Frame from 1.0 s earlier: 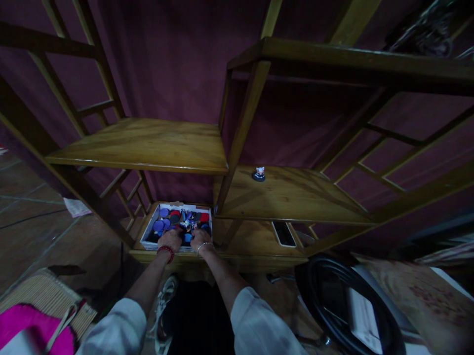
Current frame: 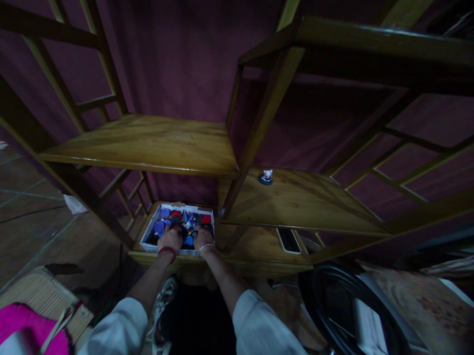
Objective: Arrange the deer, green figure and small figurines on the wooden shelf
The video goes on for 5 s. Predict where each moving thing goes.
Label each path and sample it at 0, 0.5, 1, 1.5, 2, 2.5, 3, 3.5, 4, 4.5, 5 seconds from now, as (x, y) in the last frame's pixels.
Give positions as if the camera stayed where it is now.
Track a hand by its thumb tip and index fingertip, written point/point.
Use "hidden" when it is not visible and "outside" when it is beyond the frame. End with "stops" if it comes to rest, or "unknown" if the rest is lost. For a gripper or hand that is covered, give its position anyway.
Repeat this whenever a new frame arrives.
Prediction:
left hand: (179, 234)/(183, 231) (179, 235)/(181, 232) (180, 235)/(182, 232) (185, 231)/(188, 227) (190, 231)/(193, 225) (191, 231)/(194, 225) (192, 230)/(190, 226) (190, 227)/(189, 226) (191, 226)/(191, 226) stops
right hand: (197, 235)/(195, 229) (197, 235)/(194, 229) (197, 235)/(193, 228) (198, 234)/(195, 223) (199, 232)/(195, 222) (199, 231)/(195, 221) (198, 232)/(193, 220) (196, 234)/(191, 222) stops

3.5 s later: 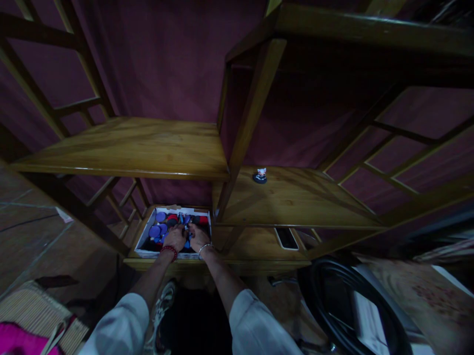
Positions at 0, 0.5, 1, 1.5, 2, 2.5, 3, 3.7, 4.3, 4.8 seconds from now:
small white cat figurine: (188, 231) (188, 231) (188, 230) (190, 230) (191, 230) (192, 232) (199, 233) stops
left hand: (187, 230)/(186, 229) (187, 229)/(187, 229) (188, 229)/(187, 229) (185, 230)/(189, 230) (184, 232)/(190, 230) (184, 233)/(191, 229) (185, 236)/(191, 234) (180, 232)/(184, 230) (174, 228)/(178, 225) (173, 228)/(173, 221)
right hand: (193, 237)/(188, 224) (191, 236)/(186, 227) (188, 234)/(186, 227) (190, 234)/(188, 228) (192, 235)/(190, 229) (192, 233)/(190, 228) (197, 235)/(197, 229) stops

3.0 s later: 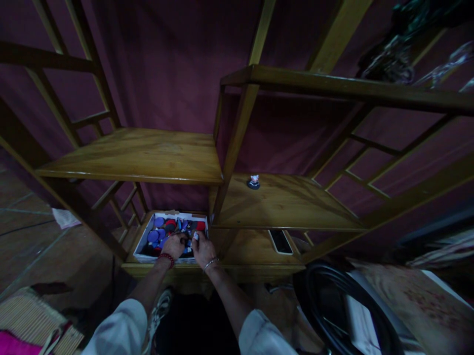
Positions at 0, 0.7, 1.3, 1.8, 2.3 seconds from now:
left hand: (184, 240)/(189, 238) (178, 236)/(182, 234) (173, 232)/(176, 229) (171, 232)/(172, 225) (172, 233)/(170, 225)

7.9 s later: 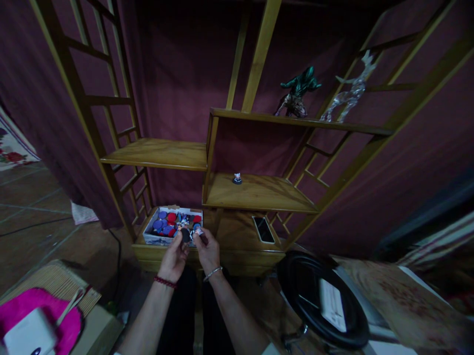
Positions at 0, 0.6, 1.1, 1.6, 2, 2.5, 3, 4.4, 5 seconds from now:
small white cat figurine: (199, 232) (197, 230) (198, 230) (199, 230) (199, 233) (200, 233) (203, 235) (208, 335) (217, 303)
round black figurine base: (185, 235) (188, 236) (188, 235) (191, 235) (191, 238) (192, 237) (194, 239) (192, 342) (206, 310)
left hand: (183, 232)/(186, 230) (186, 235)/(188, 227) (185, 236)/(187, 227) (189, 236)/(190, 228) (189, 237)/(190, 231) (192, 240)/(191, 229) (193, 244)/(191, 228) outside/(189, 308) (207, 345)/(202, 290)
right hand: (196, 234)/(195, 230) (195, 235)/(195, 229) (196, 234)/(196, 227) (198, 236)/(198, 227) (197, 238)/(197, 228) (199, 236)/(198, 230) (199, 236)/(200, 233) (202, 349)/(200, 321) (211, 305)/(211, 288)

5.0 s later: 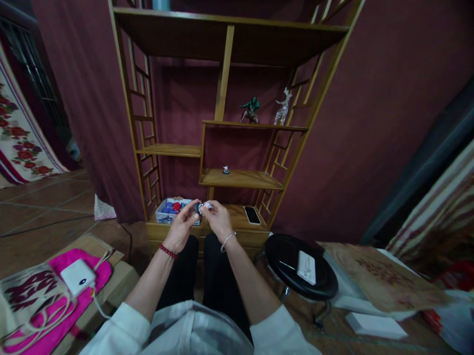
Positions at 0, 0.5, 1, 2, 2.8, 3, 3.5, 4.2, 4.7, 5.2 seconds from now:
small white cat figurine: (205, 206) (207, 206) (202, 208) (194, 203) (195, 198) (197, 195) (201, 186) (212, 182) (221, 179) (225, 180)
round black figurine base: (199, 209) (201, 209) (197, 212) (189, 206) (191, 201) (194, 198) (200, 190) (212, 185) (221, 182) (224, 183)
left hand: (199, 216)/(197, 200) (202, 213)/(199, 201) (197, 215)/(196, 204) (190, 208)/(188, 200) (192, 202)/(191, 196) (194, 200)/(193, 194) (200, 191)/(198, 186) (211, 187)/(210, 182) (220, 183)/(219, 180) (226, 182)/(223, 180)
right hand: (202, 208)/(203, 205) (205, 209)/(204, 204) (201, 211)/(198, 205) (192, 206)/(192, 204) (195, 201)/(193, 196) (197, 199)/(195, 193) (204, 191)/(202, 188) (213, 188)/(212, 182) (222, 184)/(220, 179) (226, 182)/(223, 180)

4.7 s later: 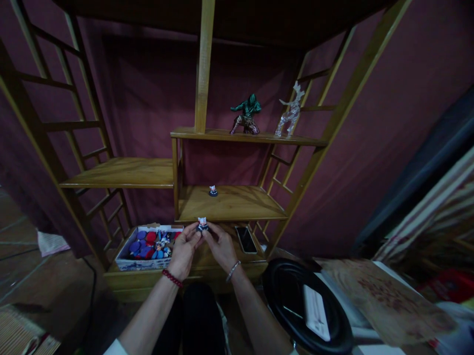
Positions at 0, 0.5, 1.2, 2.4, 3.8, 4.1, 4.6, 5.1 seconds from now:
small white cat figurine: (202, 223) (208, 221) (210, 219) (231, 208) (234, 195) (233, 194) (231, 192) (231, 191)
round black figurine base: (202, 229) (208, 227) (211, 224) (230, 213) (235, 200) (234, 198) (232, 196) (231, 195)
left hand: (202, 232)/(200, 223) (210, 230)/(207, 220) (211, 227)/(209, 217) (227, 215)/(228, 209) (232, 209)/(232, 201) (232, 206)/(231, 199) stops
right hand: (205, 232)/(202, 222) (210, 225)/(207, 220) (211, 228)/(210, 218) (230, 218)/(228, 209) (235, 204)/(233, 197) (234, 202)/(232, 195) (232, 199)/(231, 193) (231, 197)/(230, 192)

